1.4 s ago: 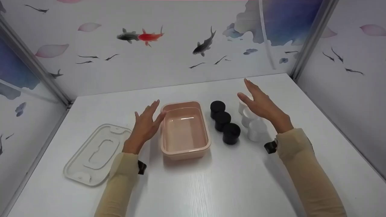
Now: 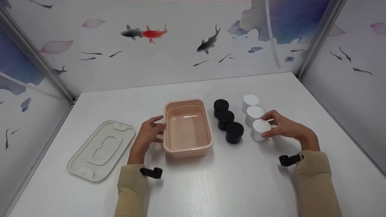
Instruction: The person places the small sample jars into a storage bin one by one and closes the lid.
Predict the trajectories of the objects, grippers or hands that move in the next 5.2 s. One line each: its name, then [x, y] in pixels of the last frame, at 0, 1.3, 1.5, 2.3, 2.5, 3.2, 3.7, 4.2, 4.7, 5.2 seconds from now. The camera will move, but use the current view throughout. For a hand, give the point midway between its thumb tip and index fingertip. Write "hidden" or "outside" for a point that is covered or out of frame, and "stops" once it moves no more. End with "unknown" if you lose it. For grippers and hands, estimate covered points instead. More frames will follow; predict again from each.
small white jar: [261, 130] [256, 117] [254, 112] [233, 108] [226, 106] [194, 105] [182, 102] [175, 103] [175, 108] [175, 114]
right hand: [265, 127] [259, 113] [256, 108] [235, 103] [229, 101] [195, 103] [183, 99] [177, 101] [178, 108] [180, 113]

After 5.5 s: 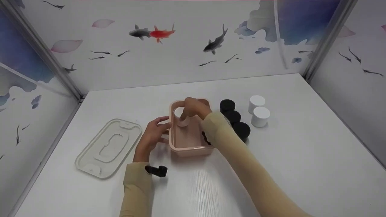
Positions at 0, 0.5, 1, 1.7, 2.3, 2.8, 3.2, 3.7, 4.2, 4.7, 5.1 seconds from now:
small white jar: [261, 116] [261, 116] [261, 116] [261, 116] [261, 116] [261, 116] [261, 116] [261, 117] [260, 116] [260, 113] [258, 106]
right hand: [184, 115] [186, 115] [184, 107] [204, 99] [235, 104] [263, 99] [264, 103] [263, 114] [263, 116] [263, 112] [261, 104]

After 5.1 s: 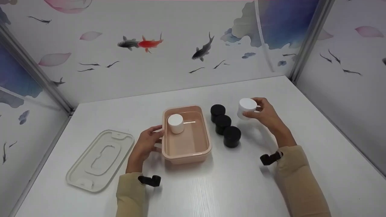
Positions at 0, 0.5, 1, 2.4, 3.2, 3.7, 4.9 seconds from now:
small white jar: [247, 109] [237, 107] [224, 112] [189, 125] [180, 131] [177, 136] [177, 136]
right hand: [250, 107] [240, 106] [225, 110] [187, 125] [182, 131] [179, 134] [179, 130]

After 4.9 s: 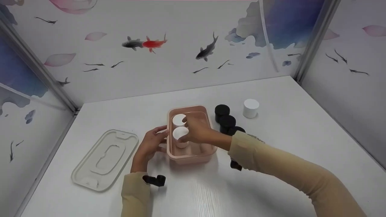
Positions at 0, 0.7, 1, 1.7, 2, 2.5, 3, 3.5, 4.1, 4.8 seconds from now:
small white jar: [251, 108] [251, 108] [251, 108] [251, 108] [251, 108] [251, 108] [250, 108] [251, 108] [249, 106] [245, 101]
right hand: [183, 130] [206, 119] [221, 110] [247, 92] [253, 93] [254, 100] [254, 104] [254, 105] [253, 104] [249, 98]

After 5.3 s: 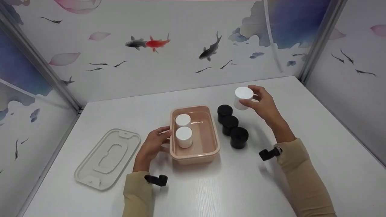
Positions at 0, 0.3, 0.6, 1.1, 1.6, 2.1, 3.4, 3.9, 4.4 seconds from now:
small white jar: [243, 98] [237, 101] [229, 105] [215, 117] [203, 131] [196, 138] [183, 147] stops
right hand: [247, 95] [240, 97] [232, 102] [217, 114] [204, 131] [197, 138] [185, 148] [185, 146] [189, 139]

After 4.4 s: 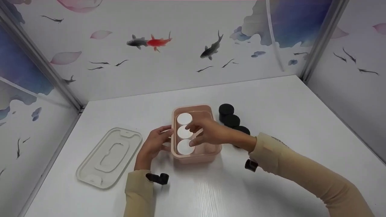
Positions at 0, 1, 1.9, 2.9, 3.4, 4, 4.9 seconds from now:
small black jar: [242, 133] [242, 133] [242, 133] [242, 136] [242, 135] [239, 129] [230, 121]
right hand: [191, 138] [227, 129] [240, 127] [242, 136] [242, 133] [238, 127] [230, 116]

